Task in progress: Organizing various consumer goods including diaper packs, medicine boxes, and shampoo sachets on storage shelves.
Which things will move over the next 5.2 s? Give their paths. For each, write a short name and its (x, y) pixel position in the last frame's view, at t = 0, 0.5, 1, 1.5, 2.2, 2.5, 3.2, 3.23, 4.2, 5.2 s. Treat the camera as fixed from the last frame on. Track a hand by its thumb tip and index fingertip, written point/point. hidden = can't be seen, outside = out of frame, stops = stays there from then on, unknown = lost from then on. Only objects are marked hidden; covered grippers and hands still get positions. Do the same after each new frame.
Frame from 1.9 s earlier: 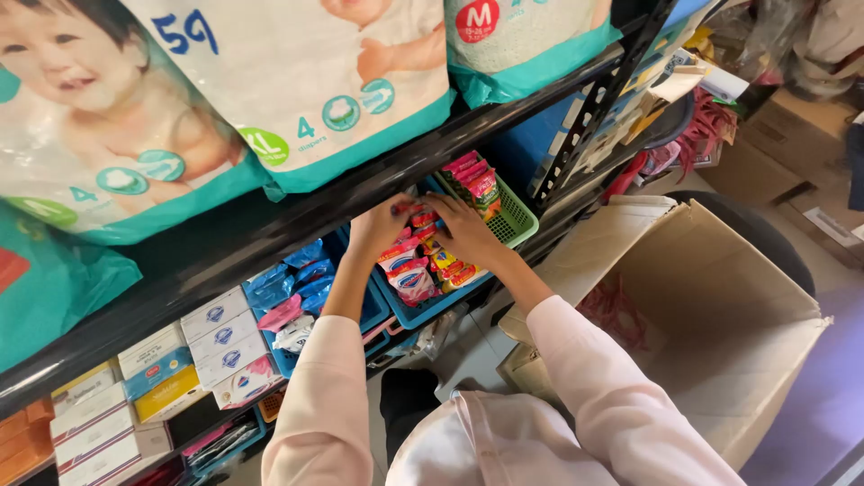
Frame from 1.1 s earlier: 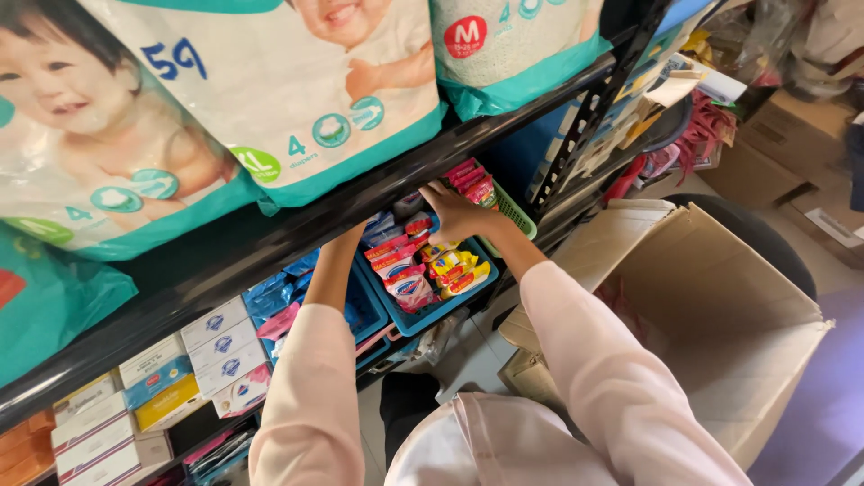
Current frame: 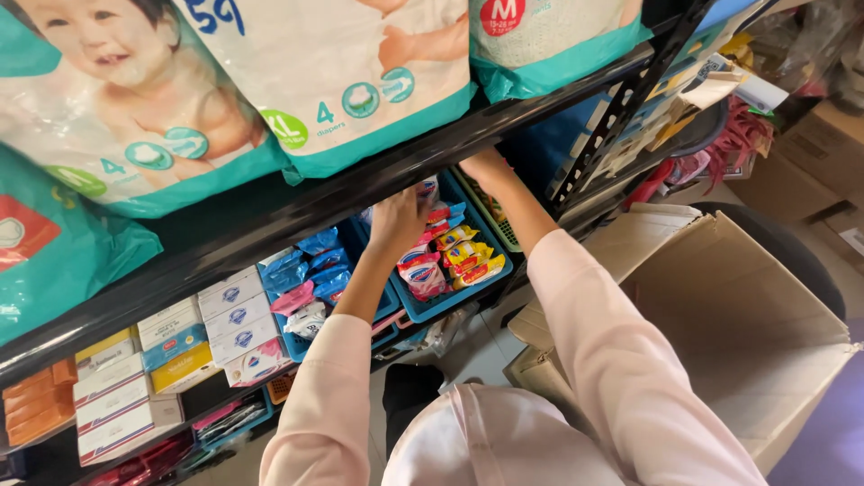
yellow Safeguard soap packet: (479, 271) (479, 271) (479, 271) (479, 271) (479, 271) (466, 263) (452, 258) (452, 257) hidden (450, 263)
left hand: (428, 202)/(420, 189) (430, 205)/(426, 181) (381, 197)/(382, 192) (419, 295)/(413, 268) (428, 252)/(398, 213) (413, 209)/(378, 185) (410, 210)/(397, 181) (414, 215)/(399, 186) (441, 261)/(427, 211) (426, 202)/(398, 177)
right hand: (450, 138)/(458, 132) (443, 147)/(443, 149) (442, 166)/(440, 151) (426, 186)/(427, 175) (449, 257)/(448, 213) (451, 276)/(483, 219) (439, 239)/(432, 187) (439, 239)/(432, 188) (445, 248)/(436, 194) (443, 230)/(454, 189)

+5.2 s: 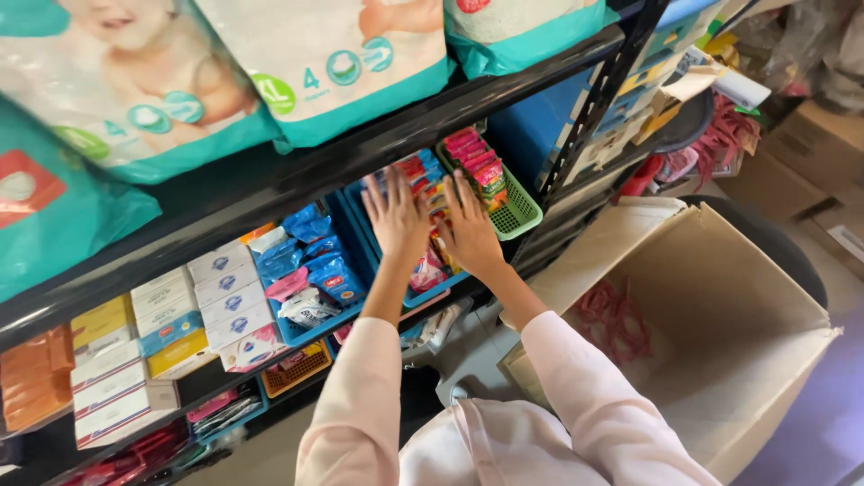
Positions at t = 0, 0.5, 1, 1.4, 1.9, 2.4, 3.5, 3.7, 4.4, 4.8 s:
left hand: (422, 193)/(394, 169) (416, 190)/(397, 162) (404, 205)/(409, 182) (433, 264)/(421, 222) (395, 297)/(366, 264) (301, 269)/(284, 246) (274, 295)/(277, 275) (294, 283)/(283, 261) (298, 263)/(292, 255) (316, 250)/(303, 237)
right hand: (440, 220)/(450, 178) (461, 208)/(465, 181) (461, 256)/(455, 230) (464, 256)/(454, 232) (445, 269)/(443, 242) (349, 311)/(346, 265) (357, 278)/(360, 262) (352, 285)/(359, 275) (352, 285)/(341, 253) (346, 281)/(340, 256)

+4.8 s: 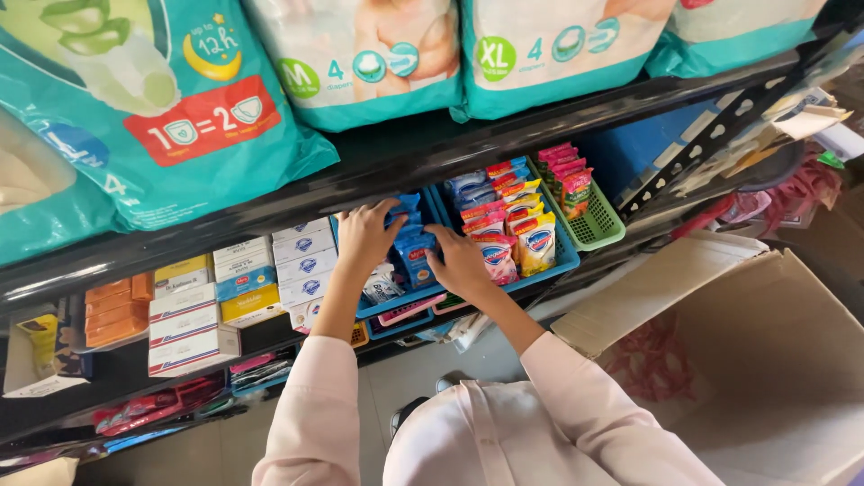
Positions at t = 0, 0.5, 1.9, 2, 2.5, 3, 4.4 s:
plain pink sachet: (368, 248) (368, 248) (367, 261) (371, 269) (374, 270) stops
left hand: (405, 218)/(393, 204) (343, 230)/(340, 211) (395, 290)/(347, 268) (396, 291)/(346, 264) (393, 292)/(366, 275) (399, 288)/(365, 257) (392, 281)/(357, 256)
right hand: (428, 253)/(427, 228) (414, 226)/(416, 199) (368, 249)/(370, 243) (373, 267)/(371, 260) (372, 252)/(367, 233) (372, 229)/(362, 211) (343, 214)/(325, 197)

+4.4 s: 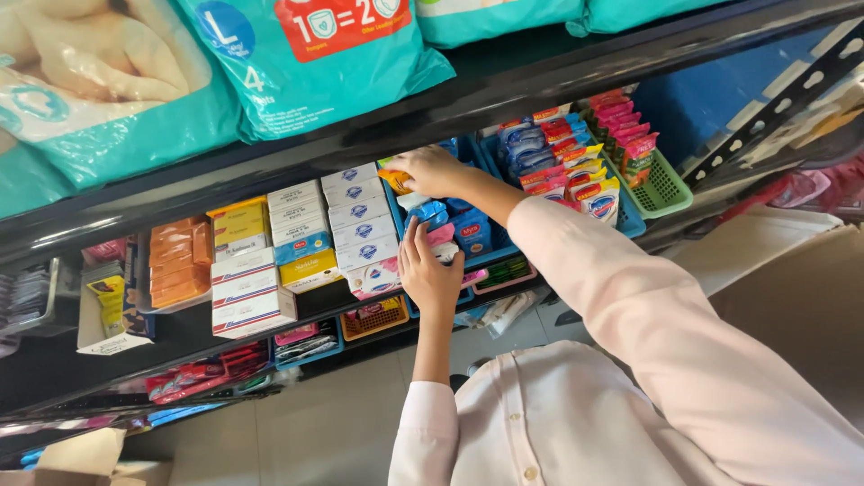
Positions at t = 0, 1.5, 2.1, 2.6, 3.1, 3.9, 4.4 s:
plain pink sachet: (440, 235) (440, 212) (449, 206) (429, 227) stops
white soap sachet: (445, 252) (446, 234) (456, 230) (434, 255) stops
left hand: (455, 251)/(424, 223) (456, 233)/(419, 198) (464, 231)/(425, 185) (452, 238)/(414, 180) (478, 206)/(477, 177) (440, 161)/(430, 144) (482, 171)/(472, 146)
right hand: (401, 185)/(384, 168) (411, 146)/(413, 133) (450, 131)/(448, 123) (476, 216)/(472, 187) (487, 235)/(482, 221) (458, 227)/(478, 174) (471, 217)/(494, 162)

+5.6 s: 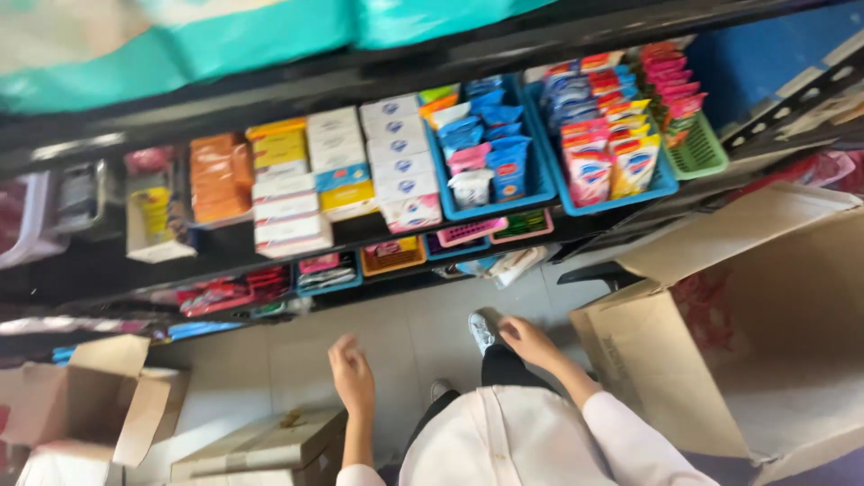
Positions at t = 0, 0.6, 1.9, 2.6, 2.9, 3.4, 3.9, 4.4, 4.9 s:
left hand: (356, 351)/(352, 337) (368, 437)/(367, 433) (378, 398)/(378, 392) (304, 299)/(288, 283) (262, 265)/(239, 241) (251, 246)/(241, 221) (245, 244)/(236, 220) (208, 202)/(156, 184) (211, 194)/(161, 174)
right hand: (501, 332)/(500, 323) (510, 414)/(508, 411) (505, 376)/(506, 373) (336, 231)/(331, 222) (290, 104)/(288, 91) (274, 85)/(274, 65) (313, 112)/(314, 87) (315, 214)/(308, 204) (253, 234)/(243, 224)

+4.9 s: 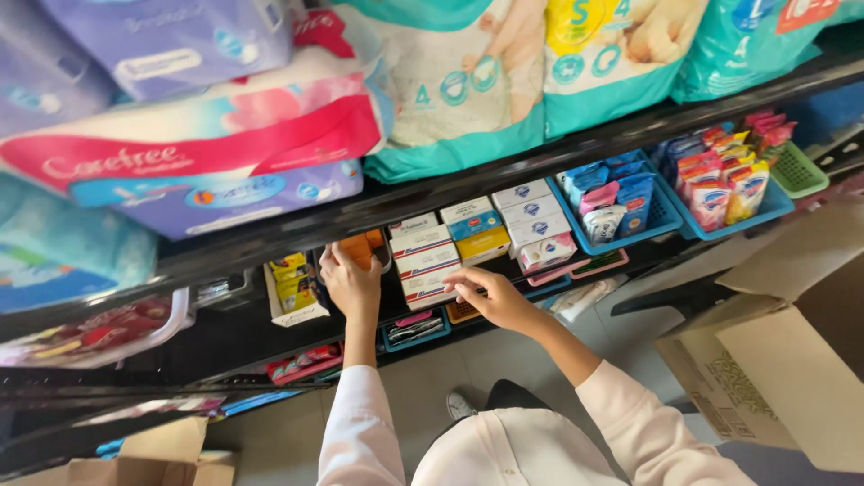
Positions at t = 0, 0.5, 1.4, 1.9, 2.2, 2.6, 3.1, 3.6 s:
left hand: (374, 258)/(335, 242) (371, 249)/(352, 225) (387, 226)/(360, 215) (381, 226)/(359, 213) (361, 218)/(352, 209) (476, 238)/(467, 204) (501, 249)/(492, 207) (485, 274)/(461, 223)
right hand: (458, 290)/(444, 281) (452, 295)/(438, 288) (442, 301)/(428, 294) (465, 306)/(452, 300) (509, 306)/(498, 297) (576, 330)/(565, 333) (595, 356)/(583, 356) (535, 281)/(538, 255)

